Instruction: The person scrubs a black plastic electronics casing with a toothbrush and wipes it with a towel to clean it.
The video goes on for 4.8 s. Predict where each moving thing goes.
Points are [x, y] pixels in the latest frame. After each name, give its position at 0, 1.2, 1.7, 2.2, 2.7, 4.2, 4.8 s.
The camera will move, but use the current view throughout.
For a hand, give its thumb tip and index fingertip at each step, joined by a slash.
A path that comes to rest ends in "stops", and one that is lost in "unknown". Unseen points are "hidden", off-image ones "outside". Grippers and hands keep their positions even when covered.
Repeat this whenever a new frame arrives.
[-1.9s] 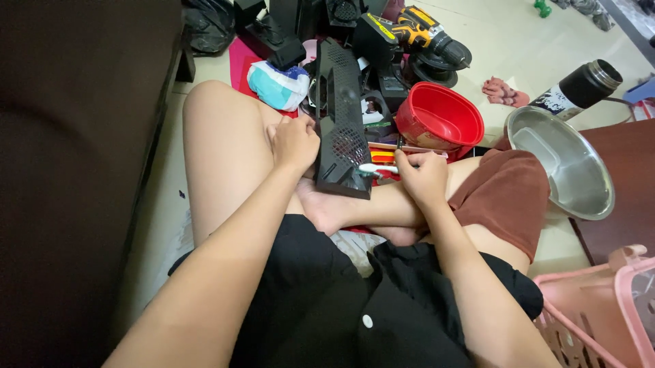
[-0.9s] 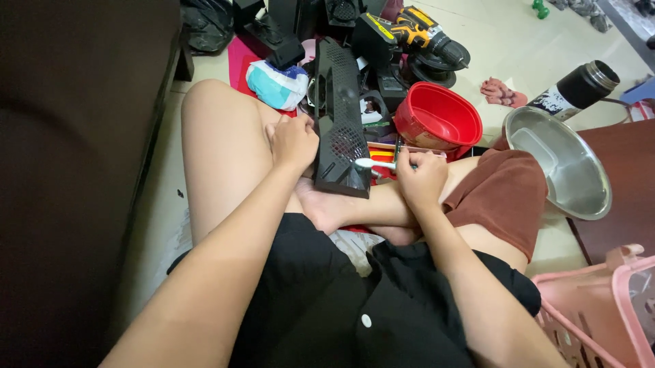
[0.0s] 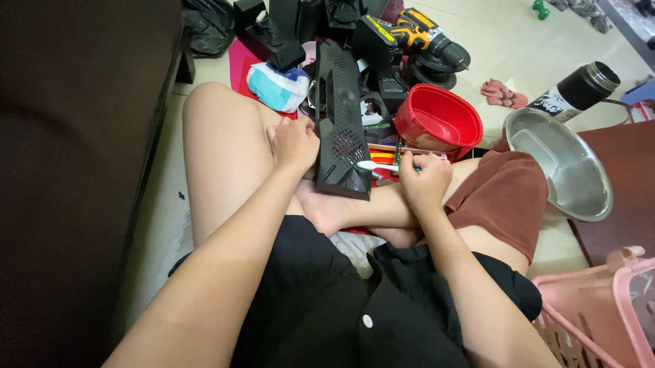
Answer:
white and teal toothbrush: [393, 168] [394, 168] [394, 169] [393, 171] [393, 169] [391, 173] [414, 126]
right hand: [407, 155]/[406, 175] [410, 156]/[408, 175] [410, 155]/[408, 176] [406, 157]/[406, 176] [406, 156]/[405, 176] [402, 157]/[401, 176] [435, 131]/[433, 151]

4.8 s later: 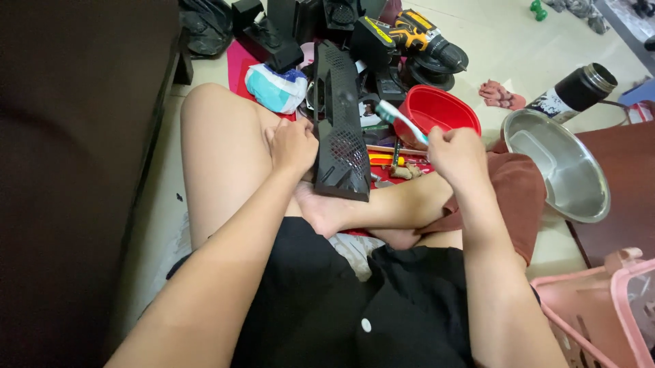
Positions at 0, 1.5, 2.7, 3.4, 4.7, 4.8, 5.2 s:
white and teal toothbrush: [412, 128] [319, 164] [329, 180] [342, 178] [503, 204] [515, 206] [513, 220]
brown towel: [512, 199] [512, 199] [512, 199] [512, 199] [512, 199] [512, 199] [553, 184]
left hand: [307, 132]/[312, 133] [306, 133]/[310, 133] [314, 154]/[317, 143] [315, 153]/[311, 139] [387, 148]/[399, 132] [445, 178]/[444, 168] [458, 226]/[483, 216]
right hand: [433, 133]/[432, 153] [297, 170]/[305, 174] [301, 164]/[321, 189] [312, 152]/[327, 189] [472, 200]/[483, 198] [486, 199]/[493, 201] [493, 205]/[500, 213]

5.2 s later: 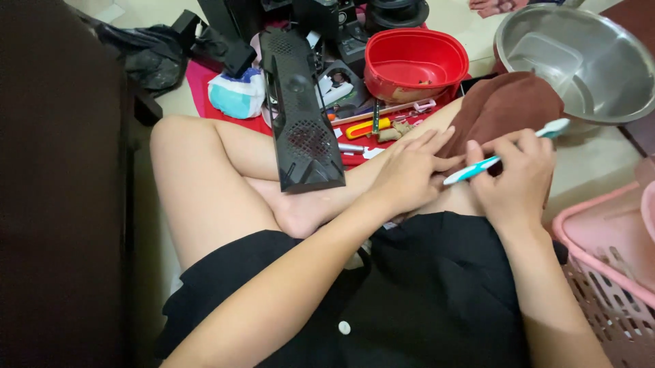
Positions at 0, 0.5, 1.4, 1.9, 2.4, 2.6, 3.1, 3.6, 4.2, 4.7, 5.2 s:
white and teal toothbrush: [499, 157] [487, 162] [497, 227] [383, 150] [366, 151] [351, 159] [306, 182] [291, 197] [301, 170] [312, 171] [293, 168]
long black plastic casing: [298, 107] [298, 107] [298, 107] [298, 107] [287, 96] stops
brown towel: [504, 114] [497, 119] [448, 165] [464, 163] [441, 161] stops
left hand: [440, 181]/[466, 162] [422, 103]/[431, 99] [306, 244]/[320, 217] [377, 214]/[379, 186] [275, 132]/[276, 119] [266, 137]/[272, 122] [265, 144]/[264, 131] [269, 144]/[271, 131] [266, 138]/[274, 136] [270, 136]/[275, 137] [272, 141]/[278, 137]
right hand: [472, 147]/[483, 153] [458, 153]/[470, 131] [436, 236]/[445, 246] [352, 139]/[356, 142] [340, 131]/[346, 143] [316, 155]/[326, 152] [286, 175]/[274, 157] [266, 195]/[255, 175] [283, 165]/[276, 155] [293, 168]/[288, 143] [276, 169]/[265, 151]

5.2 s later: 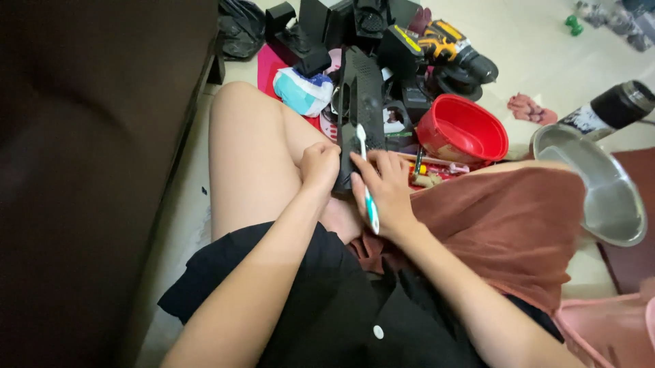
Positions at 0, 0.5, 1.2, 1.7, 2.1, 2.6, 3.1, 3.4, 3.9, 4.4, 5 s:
white and teal toothbrush: [366, 180] [382, 168] [380, 166] [380, 165] [378, 164] [380, 164] [409, 167] [406, 175] [367, 173] [393, 171] [362, 164]
left hand: [337, 148]/[339, 147] [332, 154]/[336, 158] [301, 109]/[296, 109] [288, 78]/[287, 77] [291, 80]/[289, 78] [284, 90]/[281, 86] [335, 100]/[331, 87] [324, 133]/[322, 144] [332, 133]/[331, 129] [329, 133]/[328, 129] [325, 137]/[325, 131]
right hand: [352, 174]/[348, 155] [372, 161]/[366, 144] [373, 156]/[371, 139] [372, 157]/[367, 140] [371, 155]/[366, 139] [373, 156]/[370, 137] [403, 153]/[400, 141] [394, 155]/[388, 160] [358, 169]/[356, 141] [384, 174]/[375, 168] [359, 182]/[347, 170]

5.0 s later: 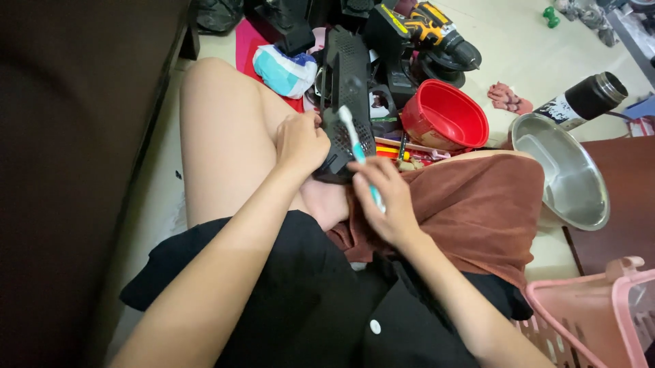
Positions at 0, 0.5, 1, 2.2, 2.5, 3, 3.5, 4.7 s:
white and teal toothbrush: [361, 159] [343, 175] [365, 131] [351, 165] [357, 172] [354, 170] [340, 177] [355, 169]
left hand: [319, 129]/[319, 122] [316, 128]/[308, 131] [331, 142]/[314, 145] stops
right hand: [358, 178]/[346, 166] [340, 191]/[334, 197] [354, 137]/[355, 146] [336, 182]/[338, 190] [331, 186]/[335, 197] [331, 187]/[334, 194] [309, 211]/[328, 208] [318, 204]/[338, 197]

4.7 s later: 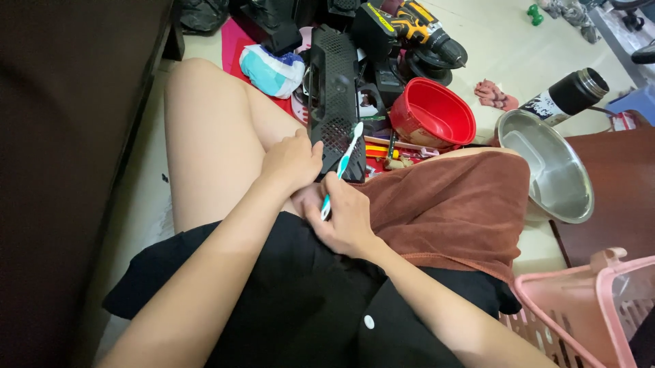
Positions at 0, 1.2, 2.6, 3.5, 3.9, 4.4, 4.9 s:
white and teal toothbrush: [342, 170] [328, 162] [340, 160] [339, 159] [332, 161] [337, 156] [336, 156]
right hand: [305, 205]/[325, 198] [306, 198]/[315, 203] [312, 191]/[321, 190] [307, 192]/[321, 195] [306, 196]/[320, 201] [313, 187]/[326, 196] [309, 190]/[323, 196]

